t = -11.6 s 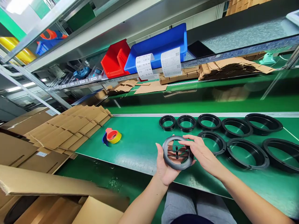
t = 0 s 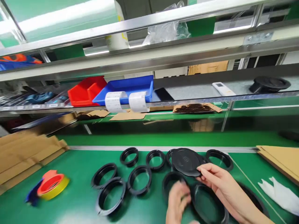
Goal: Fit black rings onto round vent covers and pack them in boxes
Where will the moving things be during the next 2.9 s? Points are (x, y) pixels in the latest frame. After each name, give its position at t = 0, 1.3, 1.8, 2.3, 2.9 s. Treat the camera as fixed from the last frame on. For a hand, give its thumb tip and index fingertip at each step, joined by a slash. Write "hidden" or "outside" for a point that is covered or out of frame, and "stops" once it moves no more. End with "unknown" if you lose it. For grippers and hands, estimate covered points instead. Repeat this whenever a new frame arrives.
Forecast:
round black vent cover: (187, 162) outside outside (200, 216) (235, 191)
left hand: (190, 222)/(177, 178) (146, 200)/(165, 196) (155, 201)/(174, 201) (174, 206)/(197, 215) outside
right hand: (201, 170)/(196, 170) (182, 204)/(169, 208) outside/(178, 212) outside/(203, 189) (231, 187)/(241, 174)

